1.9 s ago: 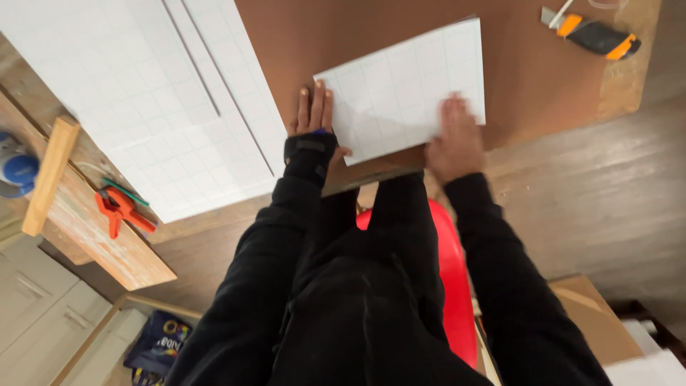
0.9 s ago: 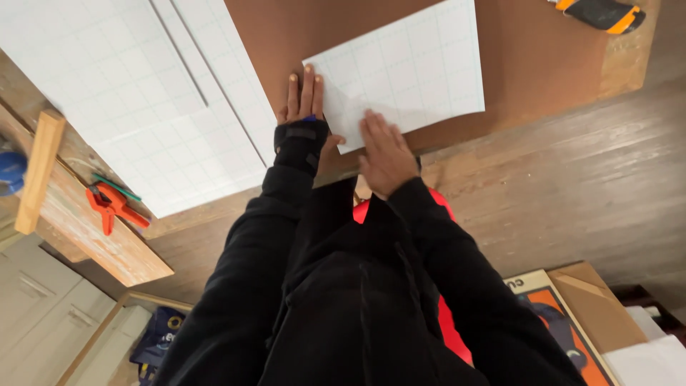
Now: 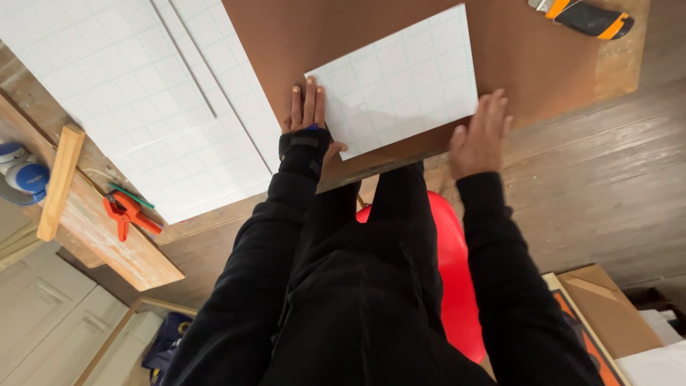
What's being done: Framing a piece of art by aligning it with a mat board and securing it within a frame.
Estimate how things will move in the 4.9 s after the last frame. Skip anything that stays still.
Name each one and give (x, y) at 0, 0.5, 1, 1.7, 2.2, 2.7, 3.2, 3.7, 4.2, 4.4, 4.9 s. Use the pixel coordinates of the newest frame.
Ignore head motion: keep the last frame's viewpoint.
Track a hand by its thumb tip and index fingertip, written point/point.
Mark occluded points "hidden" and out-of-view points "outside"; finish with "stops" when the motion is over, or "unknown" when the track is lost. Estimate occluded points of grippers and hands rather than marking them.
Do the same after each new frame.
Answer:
left hand: (346, 157)/(317, 92) (344, 157)/(314, 92) (347, 157)/(317, 92) (345, 162)/(317, 97) (352, 154)/(326, 94) (443, 89)/(424, 53) (379, 105)/(343, 81) (436, 99)/(406, 63) (370, 89)/(326, 73) (447, 100)/(413, 63) (375, 98)/(336, 86)
right hand: (444, 138)/(468, 104) (397, 166)/(406, 129) (368, 173)/(375, 135) (442, 125)/(458, 82) (437, 113)/(439, 61) (446, 112)/(442, 67) (443, 114)/(443, 65) unknown

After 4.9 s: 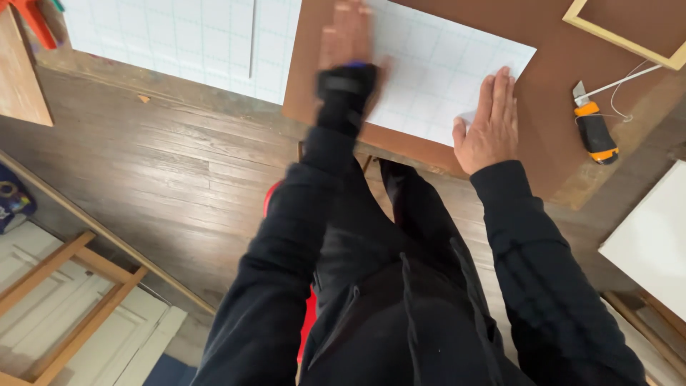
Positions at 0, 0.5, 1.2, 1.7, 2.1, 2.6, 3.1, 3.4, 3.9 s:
left hand: (403, 69)/(380, 26) (392, 95)/(382, 48) (380, 103)/(362, 59) (419, 122)/(412, 74) (441, 131)/(433, 87) (378, 104)/(350, 64) (376, 122)/(356, 81) (435, 152)/(425, 105) (368, 127)/(341, 89)

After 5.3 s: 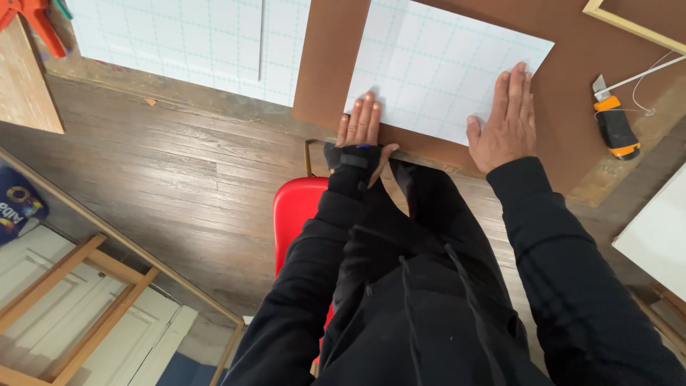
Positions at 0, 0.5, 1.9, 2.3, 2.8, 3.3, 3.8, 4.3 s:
left hand: (399, 148)/(376, 102) (389, 142)/(347, 99) (381, 147)/(340, 107) (422, 149)/(411, 96) (450, 144)/(438, 93) (391, 98)/(349, 52) (368, 104)/(339, 56) (399, 104)/(384, 55)
right hand: (471, 120)/(510, 72) (472, 120)/(511, 73) (466, 118)/(505, 70) (464, 121)/(500, 73) (463, 120)/(501, 72) (463, 120)/(500, 73) (462, 121)/(498, 75) (458, 124)/(491, 79)

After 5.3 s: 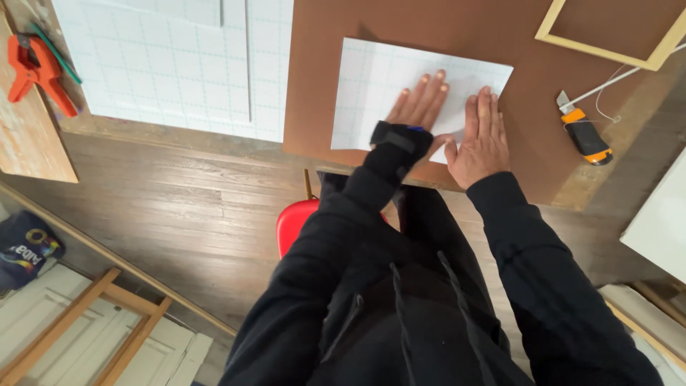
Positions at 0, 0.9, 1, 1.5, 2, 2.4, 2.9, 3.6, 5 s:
left hand: (445, 135)/(433, 80) (362, 142)/(367, 61) (361, 141)/(367, 60) (360, 138)/(364, 54) (356, 140)/(359, 56) (356, 142)/(360, 57) (354, 133)/(358, 52) (357, 133)/(363, 48) (353, 132)/(355, 43)
right hand: (449, 140)/(476, 97) (406, 124)/(428, 83) (383, 116)/(402, 74) (482, 105)/(530, 83) (460, 130)/(500, 102) (388, 130)/(419, 94) (396, 125)/(433, 92) (377, 136)/(410, 102) (395, 169)/(429, 139)

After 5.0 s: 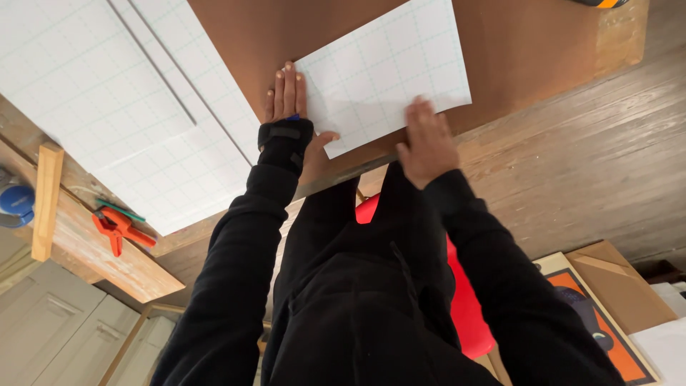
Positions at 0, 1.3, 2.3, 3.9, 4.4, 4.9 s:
white gridded paper sheet: (386, 75) (418, 20) outside stops
dark art print with a pale figure: hidden (405, 100) (404, 83) (415, 98) (433, 227) (452, 82)
left hand: (338, 143)/(293, 76) (341, 136)/(325, 131) (331, 135)/(333, 120) (233, 240)/(232, 217) (193, 351)/(177, 330) (229, 281)/(228, 244)
right hand: (395, 151)/(410, 107) outside (490, 42)/(482, 40) (678, 43)/(638, 41) unknown

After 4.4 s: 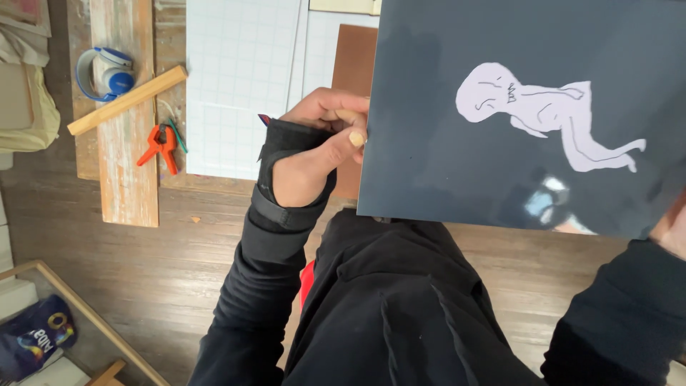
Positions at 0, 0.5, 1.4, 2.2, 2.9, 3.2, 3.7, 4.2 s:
white gridded paper sheet: (521, 67) (521, 67) (521, 67) (521, 67) (521, 67) (521, 67) (514, 74) (473, 129)
dark art print with a pale figure: (541, 113) (516, 118) (425, 166) (415, 145) (421, 127) (410, 134) stops
left hand: (357, 129)/(366, 107) (364, 130)/(376, 111) (361, 152)/(364, 152) (392, 103)/(390, 87) (416, 96)/(418, 62) (381, 151)/(375, 127) (379, 176)/(371, 154) (378, 181)/(373, 165)

